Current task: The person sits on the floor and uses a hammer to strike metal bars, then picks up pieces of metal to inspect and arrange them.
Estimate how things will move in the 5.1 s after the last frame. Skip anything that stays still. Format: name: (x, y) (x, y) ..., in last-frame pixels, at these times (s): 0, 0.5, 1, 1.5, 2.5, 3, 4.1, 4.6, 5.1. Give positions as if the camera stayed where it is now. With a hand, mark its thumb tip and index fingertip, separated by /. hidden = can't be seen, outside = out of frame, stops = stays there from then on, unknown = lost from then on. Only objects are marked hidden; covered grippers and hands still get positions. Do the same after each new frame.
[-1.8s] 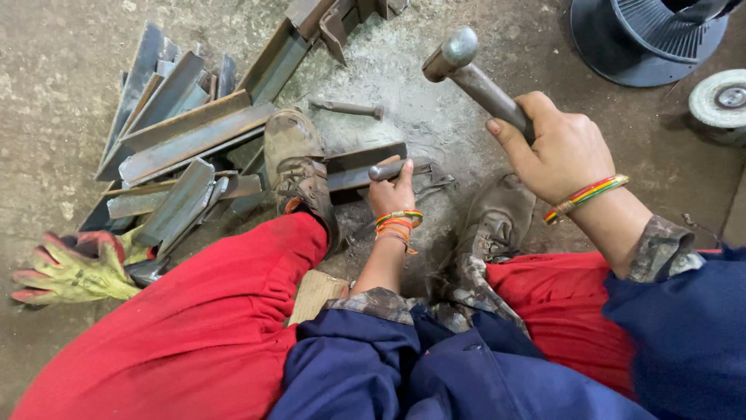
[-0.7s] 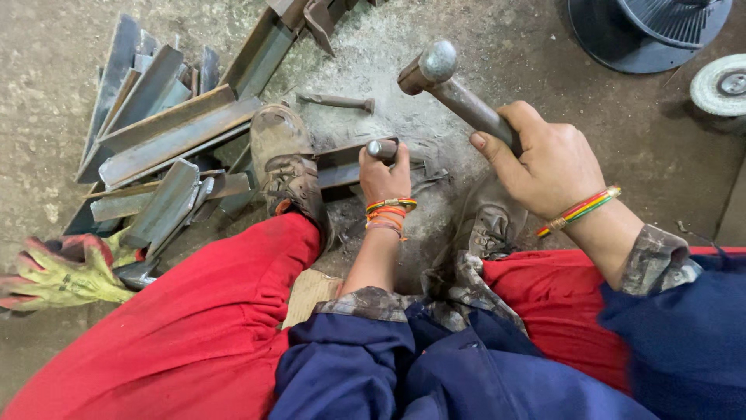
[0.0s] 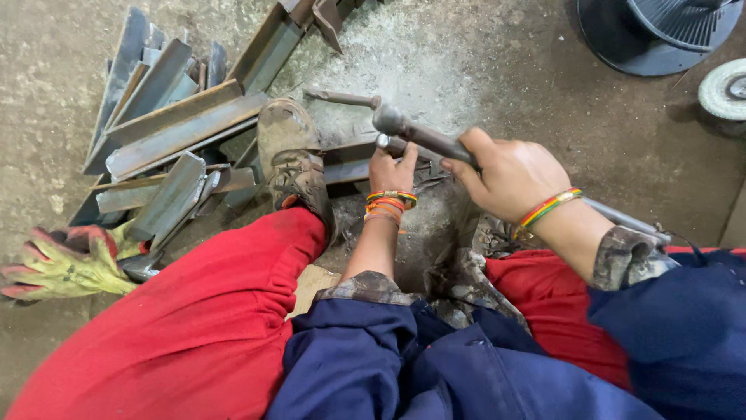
metal-handled hammer: (455, 149) (453, 136) (462, 140) (462, 131) (436, 149) (454, 145) (460, 136) (457, 173) (450, 144)
steel chisel: (393, 146) (409, 151) (416, 175) (381, 160) (393, 157) (381, 160) (378, 158) (398, 156) (392, 155)
left hand: (414, 144)/(407, 144) (427, 149)/(422, 144) (430, 170)/(422, 158) (400, 160)/(397, 155) (409, 158)/(403, 152) (399, 161)/(401, 153) (398, 155)/(396, 151) (415, 157)/(413, 152) (411, 155)/(406, 153)
right hand: (447, 165)/(469, 151) (455, 162)/(475, 144) (460, 164)/(483, 151) (459, 158)/(482, 147) (437, 173)/(464, 162) (447, 170)/(477, 158) (453, 162)/(481, 155) (440, 193)/(463, 171) (444, 171)/(473, 159)

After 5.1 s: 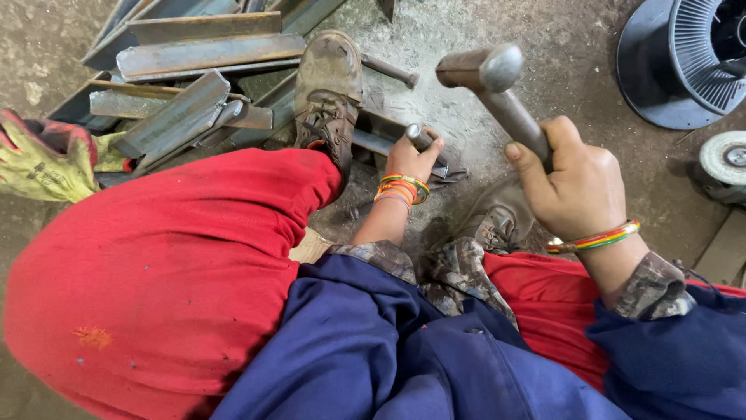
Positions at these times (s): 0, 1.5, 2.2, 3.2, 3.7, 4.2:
metal-handled hammer: (521, 125) (504, 112) (473, 141) (551, 103) (577, 102) (580, 111)
steel chisel: (421, 139) (431, 133) (421, 131) (436, 119) (473, 113) (477, 115)
left hand: (440, 143)/(435, 140) (442, 142)/(433, 134) (438, 142)/(424, 126) (458, 128)/(433, 114) (489, 132)/(462, 113) (487, 131)/(464, 109)
right hand: (510, 148)/(536, 145) (490, 140)/(520, 135) (472, 153)/(503, 151) (540, 125)/(570, 130) (569, 125)/(593, 130) (573, 126)/(596, 134)

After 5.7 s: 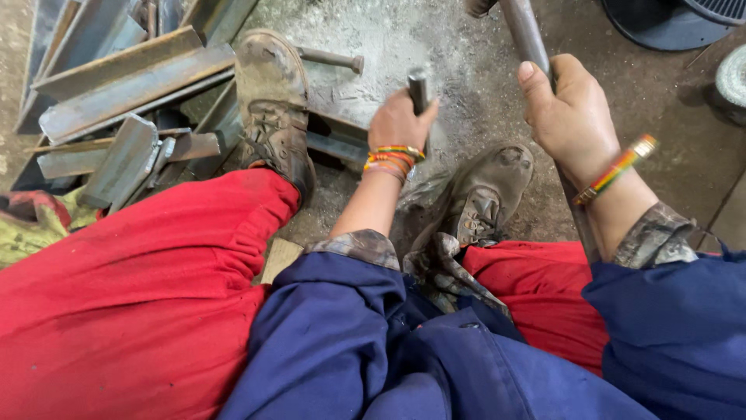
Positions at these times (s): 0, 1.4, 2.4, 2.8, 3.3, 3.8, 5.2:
metal-handled hammer: (536, 64) (538, 49) (503, 40) (440, 66) (446, 11) outside (500, 69)
steel chisel: (420, 96) (363, 128) (387, 125) (400, 121) (408, 118) (421, 127) (398, 137)
left hand: (439, 102)/(417, 109) (385, 120)/(366, 133) (404, 126)/(398, 134) (414, 124)/(406, 130) (421, 124)/(415, 130) (433, 131)/(424, 133) (414, 139)/(404, 142)
right hand: (523, 67)/(535, 88) (516, 60)/(517, 77) (446, 82)/(466, 81) (395, 114)/(427, 83) (397, 80)/(429, 32) (409, 15)/outside (478, 102)/(508, 78)

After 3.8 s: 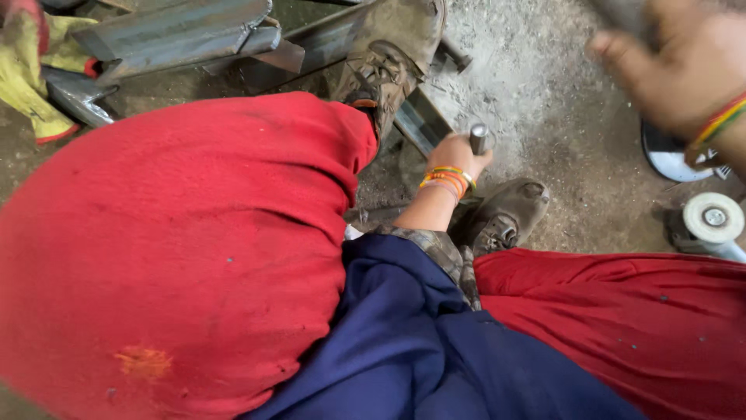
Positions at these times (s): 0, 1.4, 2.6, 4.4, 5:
metal-handled hammer: (624, 14) (561, 127) (551, 116) stops
steel chisel: (478, 141) (452, 139) outside hidden (506, 123)
short steel angle bar: (423, 124) (423, 124) (423, 124) (430, 92) (431, 90)
left hand: (490, 151)/(475, 148) (468, 149)/(452, 147) (567, 146)/(530, 150) (389, 84)/(390, 60) (395, 76)/(395, 74)
right hand: (606, 43)/(645, 34) (573, 147)/(600, 140) outside outside (478, 114)/(482, 95)

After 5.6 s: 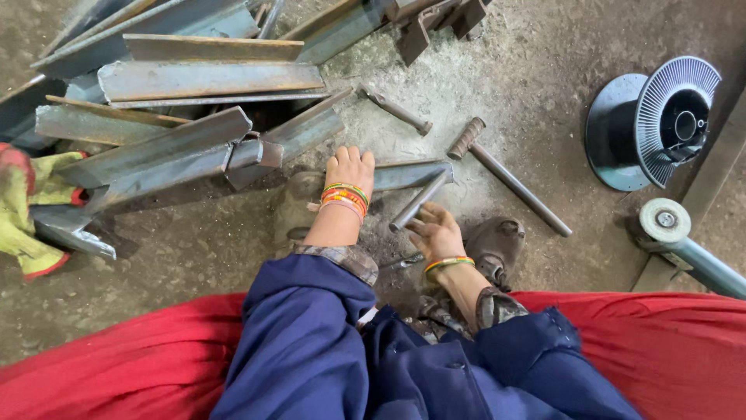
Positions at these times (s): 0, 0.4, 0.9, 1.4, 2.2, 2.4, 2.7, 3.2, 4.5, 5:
steel chisel: (420, 201) (410, 192) (421, 201) (440, 188) (422, 201) (438, 192) (436, 196) (423, 206) (430, 201) (430, 200)
left hand: (363, 169)/(362, 165) (364, 169)/(362, 164) (363, 172)/(362, 167) (364, 174)/(363, 170) (361, 174)/(361, 169) (360, 177)/(360, 172) (360, 177)/(359, 171) (356, 184)/(358, 172) (360, 196)/(357, 171) (359, 197)/(355, 170)
right hand: (425, 224)/(427, 202) (382, 198)/(395, 212) (407, 209)/(404, 219) (426, 197)/(416, 208) (415, 208)/(409, 218) (423, 202)/(416, 214) (421, 208)/(414, 218) (413, 212)/(407, 225) (419, 209)/(408, 217) (417, 204)/(403, 213)

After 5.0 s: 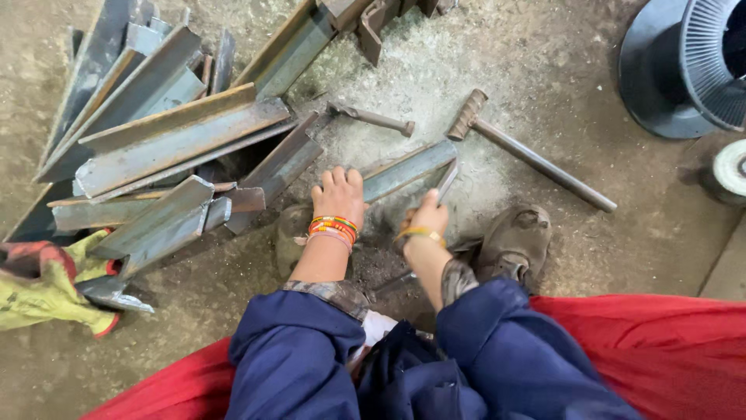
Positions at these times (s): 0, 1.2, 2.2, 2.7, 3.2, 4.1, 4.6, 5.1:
steel chisel: (444, 184) (428, 180) (429, 179) (440, 172) (452, 163) (420, 177) (434, 158) (424, 174)
right hand: (431, 194)/(419, 205) (419, 186)/(411, 201) (415, 186)/(415, 203) (420, 184)/(416, 201) (433, 177)/(434, 193) (414, 183)/(420, 199) (422, 173)/(431, 186) (413, 191)/(431, 193)

